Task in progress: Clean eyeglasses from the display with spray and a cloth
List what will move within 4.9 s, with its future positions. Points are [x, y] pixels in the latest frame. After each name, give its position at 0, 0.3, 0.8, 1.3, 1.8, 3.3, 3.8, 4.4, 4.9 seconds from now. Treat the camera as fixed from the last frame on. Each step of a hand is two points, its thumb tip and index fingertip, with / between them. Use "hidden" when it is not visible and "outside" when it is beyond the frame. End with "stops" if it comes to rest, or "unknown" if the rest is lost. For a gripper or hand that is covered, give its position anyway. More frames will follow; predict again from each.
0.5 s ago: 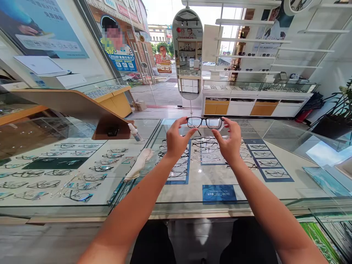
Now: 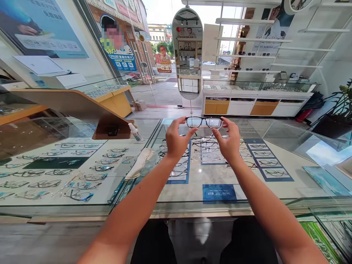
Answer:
right hand: [213, 130]/[220, 118] [213, 130]/[220, 118] [213, 130]/[220, 118] [213, 130]/[220, 118] [213, 130]/[219, 118] [213, 131]/[219, 119] [213, 130]/[220, 119] [225, 126]/[223, 117] [224, 128]/[222, 120]

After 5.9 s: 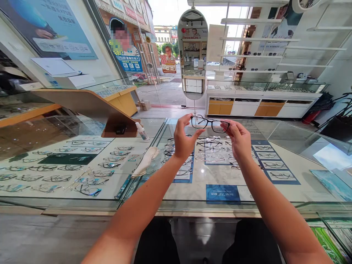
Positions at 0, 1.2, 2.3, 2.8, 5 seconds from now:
black-framed eyeglasses: [210, 124] [209, 130] [214, 132] [207, 126] [214, 166]
left hand: [205, 130]/[192, 116] [209, 136]/[205, 120] [206, 133]/[200, 119] [211, 133]/[209, 133] [210, 156]/[210, 157]
right hand: [231, 122]/[224, 121] [219, 132]/[217, 132] [219, 132]/[217, 134] [211, 138]/[207, 134] unknown

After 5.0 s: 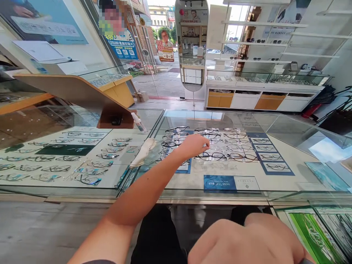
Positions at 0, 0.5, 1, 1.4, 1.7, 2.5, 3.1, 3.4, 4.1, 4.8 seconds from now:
clear-framed eyeglasses: hidden [212, 141] [210, 118] [208, 115] [205, 115] [208, 118] [212, 116] [220, 114] [222, 113] [215, 115]
small white spray bottle: [138, 122] [138, 122] [138, 122] [138, 122] [138, 122] [138, 122] [138, 122] [137, 120] [136, 115] [187, 123]
left hand: [208, 148]/[208, 148] [210, 144]/[209, 146] [207, 124]/[204, 128] [202, 118]/[201, 122] [203, 119]/[201, 122] [207, 124]/[205, 127] [203, 122]/[204, 126] [146, 109]/[131, 101] [146, 118]/[139, 114] [182, 103]/[192, 126]

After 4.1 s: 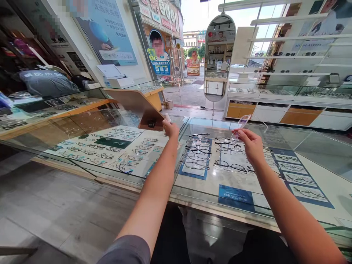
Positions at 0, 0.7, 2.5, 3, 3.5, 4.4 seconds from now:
clear-framed eyeglasses: [244, 123] [238, 125] [239, 125] [239, 125] [241, 125] [238, 127]
small white spray bottle: [168, 120] [211, 129] [173, 122] [173, 123] [173, 124] [175, 126]
left hand: [175, 123]/[170, 119] [209, 113]/[215, 133] [180, 126]/[177, 123] [180, 125]/[174, 123] [178, 124]/[177, 117] [163, 146]/[160, 150]
right hand: [238, 131]/[234, 131] [233, 133]/[228, 136] [239, 130]/[233, 133] [238, 130]/[233, 133] [240, 131]/[235, 132] [237, 133]/[232, 134]

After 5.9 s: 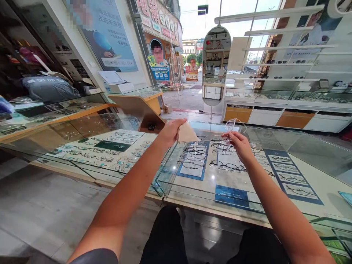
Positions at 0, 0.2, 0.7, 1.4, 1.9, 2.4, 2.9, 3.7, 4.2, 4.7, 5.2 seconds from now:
clear-framed eyeglasses: [231, 128] [230, 128] [222, 136] [220, 140] stops
beige cleaning cloth: [187, 133] [211, 131] [218, 131] [216, 134] [218, 133] stops
left hand: [187, 119]/[185, 124] [208, 119]/[205, 124] [217, 129]/[212, 133] [218, 132]/[214, 136] [217, 131]/[215, 136] [221, 133]/[218, 132] [220, 133]/[218, 138] [223, 137]/[220, 137] [218, 134]/[219, 136] [221, 136]/[222, 136] [224, 139]/[221, 136]
right hand: [229, 134]/[224, 136] [229, 133]/[224, 137] [223, 136]/[219, 141] [221, 139]/[217, 144] [221, 139]/[216, 145] [222, 141]/[218, 146] [221, 142]/[219, 146] [220, 143]/[217, 148] [222, 141]/[219, 148] stops

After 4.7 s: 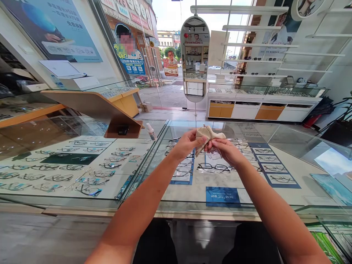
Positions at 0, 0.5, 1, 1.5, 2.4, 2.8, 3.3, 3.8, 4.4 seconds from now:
left hand: [208, 138]/[209, 138] [212, 142]/[208, 138] [211, 138]/[207, 137] [204, 130]/[204, 139] [212, 142]/[209, 136] [208, 134]/[205, 138] [206, 137]/[209, 137] [211, 140]/[207, 138] [203, 130]/[204, 139]

